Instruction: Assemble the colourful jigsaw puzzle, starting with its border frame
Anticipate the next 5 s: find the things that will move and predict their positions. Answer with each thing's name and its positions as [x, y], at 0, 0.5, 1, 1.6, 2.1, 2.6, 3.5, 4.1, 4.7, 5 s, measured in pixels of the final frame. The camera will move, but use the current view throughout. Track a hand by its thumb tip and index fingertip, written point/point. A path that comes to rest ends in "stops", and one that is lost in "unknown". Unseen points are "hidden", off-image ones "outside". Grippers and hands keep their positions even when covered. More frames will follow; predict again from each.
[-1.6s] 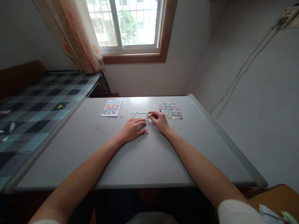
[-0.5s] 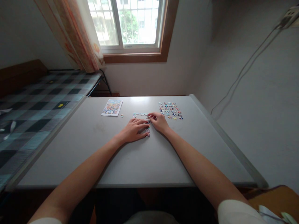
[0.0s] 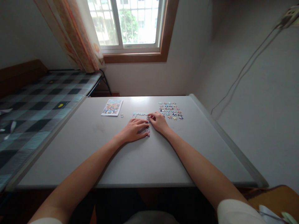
small pale jigsaw edge piece: [122, 116] [122, 116] [122, 116] [122, 116] [122, 116] [122, 116] [137, 116] [149, 114] [148, 115] [148, 117]
left hand: [148, 134]/[151, 127] [148, 134]/[151, 127] [148, 134]/[151, 127] [148, 134]/[151, 127] [131, 116]/[129, 110] [123, 116]/[119, 116] [135, 118]/[135, 118] [143, 126]/[144, 118] [146, 130]/[146, 122] [146, 132]/[148, 123]

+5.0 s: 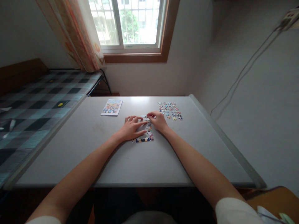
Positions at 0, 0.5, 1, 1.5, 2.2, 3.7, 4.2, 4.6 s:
partly assembled jigsaw border frame: [142, 128] [142, 129] [142, 129] [142, 129] [142, 129] [148, 119] stops
left hand: [146, 131]/[148, 123] [146, 132]/[148, 124] [145, 131]/[148, 124] [146, 132]/[148, 122] [142, 125]/[143, 123] [142, 127]/[143, 119] [142, 127]/[144, 116] [143, 126]/[143, 116]
right hand: [148, 116]/[146, 117] [149, 117]/[147, 119] [149, 118]/[147, 119] [149, 118]/[147, 119] [147, 121]/[146, 123] [156, 111]/[154, 109] [183, 112]/[180, 112] [177, 114]/[175, 112]

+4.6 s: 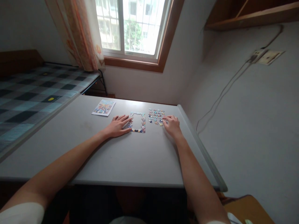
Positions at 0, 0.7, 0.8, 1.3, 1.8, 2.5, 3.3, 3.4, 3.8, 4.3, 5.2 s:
right hand: [164, 120]/[162, 119] [160, 122]/[159, 118] [160, 120]/[160, 116] [157, 122]/[156, 118] [158, 123]/[156, 126] [160, 128]/[157, 131] [157, 129]/[154, 132] stops

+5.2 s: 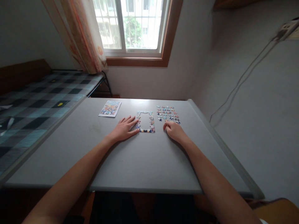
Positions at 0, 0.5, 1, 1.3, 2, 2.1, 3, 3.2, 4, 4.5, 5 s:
right hand: [168, 127]/[164, 130] [168, 128]/[164, 130] [168, 128]/[164, 130] [168, 128]/[164, 130] [168, 128]/[164, 130] [168, 128]/[164, 130] [166, 126]/[161, 125] [163, 125]/[160, 119] [161, 125]/[159, 121] [161, 125]/[159, 122] [160, 125]/[161, 125]

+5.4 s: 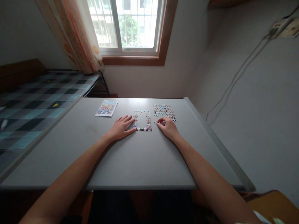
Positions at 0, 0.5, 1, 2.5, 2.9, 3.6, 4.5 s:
dark blue and white jigsaw piece: [156, 123] [155, 122] [146, 121] [145, 126] stops
right hand: [158, 124]/[158, 123] [156, 123]/[155, 122] [147, 120]/[146, 121] [147, 126]/[145, 127] [147, 126]/[145, 127] [149, 123]/[146, 124] [148, 125]/[147, 126]

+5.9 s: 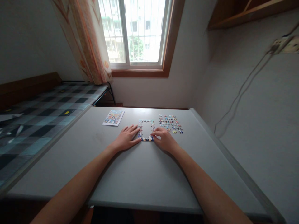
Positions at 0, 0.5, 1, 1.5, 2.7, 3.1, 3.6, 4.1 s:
right hand: [153, 136]/[150, 137] [151, 140]/[150, 142] [150, 139]/[148, 140] [162, 133]/[160, 138] [156, 140]/[155, 145] stops

